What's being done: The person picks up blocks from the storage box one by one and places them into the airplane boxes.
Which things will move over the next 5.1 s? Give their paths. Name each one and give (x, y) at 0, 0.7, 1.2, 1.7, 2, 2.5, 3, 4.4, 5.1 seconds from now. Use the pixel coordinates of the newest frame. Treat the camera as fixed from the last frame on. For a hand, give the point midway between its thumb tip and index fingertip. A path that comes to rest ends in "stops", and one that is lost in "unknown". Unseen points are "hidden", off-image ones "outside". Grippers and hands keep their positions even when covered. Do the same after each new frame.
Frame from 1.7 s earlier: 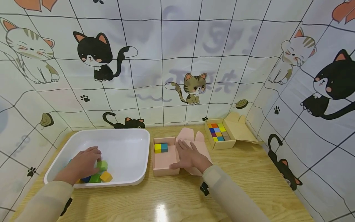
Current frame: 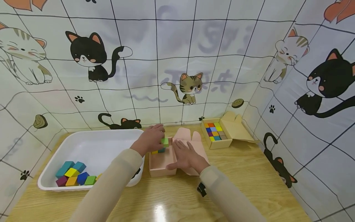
orange cube: (99, 177) (99, 177) (99, 177) (99, 177) (99, 177) (99, 177) (99, 177) (105, 171) (133, 146)
left hand: (164, 143) (170, 146) (170, 145) (154, 139) (130, 141) (105, 170) (101, 179) (106, 173) (133, 147)

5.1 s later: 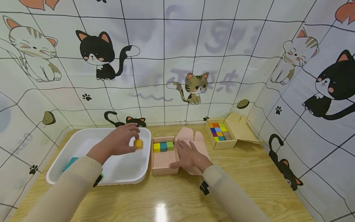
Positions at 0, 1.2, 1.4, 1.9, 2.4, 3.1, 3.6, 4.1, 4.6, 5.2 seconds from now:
orange cube: (138, 144) (157, 151) stops
dark blue cube: (90, 175) (90, 175) (90, 175) (90, 175) (90, 175) (90, 175) (90, 175) (90, 174) (90, 171) (103, 151)
left hand: (139, 145) (159, 152) (159, 151) (158, 149) (157, 149) (124, 144) (97, 166) (89, 175) (89, 172) (103, 153)

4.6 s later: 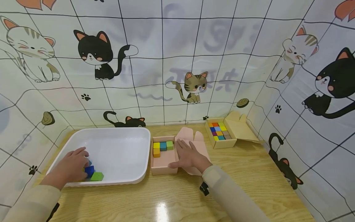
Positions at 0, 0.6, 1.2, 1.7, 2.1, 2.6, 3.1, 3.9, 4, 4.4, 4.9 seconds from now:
dark blue cube: (89, 171) (102, 151) (144, 141) (162, 146) (165, 150) stops
left hand: (88, 172) (102, 153) (144, 142) (162, 146) (167, 149) (164, 148) (151, 142) (98, 164) (98, 168) (96, 177) (97, 175)

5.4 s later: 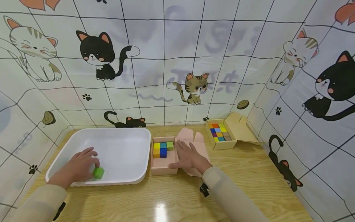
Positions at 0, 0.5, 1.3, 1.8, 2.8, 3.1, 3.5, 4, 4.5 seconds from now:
green cube: (98, 173) (102, 161) (137, 143) (157, 143) (171, 150) stops
left hand: (98, 173) (102, 163) (137, 145) (158, 144) (170, 152) (173, 149) (174, 147) (169, 147) (144, 140)

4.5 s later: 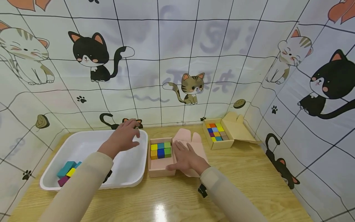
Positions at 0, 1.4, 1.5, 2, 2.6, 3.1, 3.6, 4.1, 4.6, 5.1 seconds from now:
teal cube: (78, 165) (82, 166) (81, 166) (83, 166) (87, 164) (101, 155) (124, 147) (143, 146) (155, 153) (154, 158)
left hand: (141, 142) (80, 168) (80, 169) (81, 169) (86, 166) (102, 157) (123, 149) (144, 147) (156, 154) (155, 159)

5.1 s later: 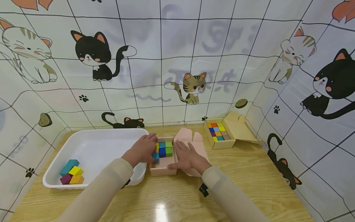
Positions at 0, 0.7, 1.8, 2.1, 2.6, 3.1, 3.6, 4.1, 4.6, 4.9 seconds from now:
yellow cube: (75, 171) (75, 171) (75, 171) (75, 171) (75, 171) (77, 171) (77, 170) (79, 165) (101, 152) (115, 149)
left hand: (156, 158) (155, 158) (107, 150) (89, 159) (76, 171) (76, 171) (76, 170) (79, 165) (101, 154) (114, 150)

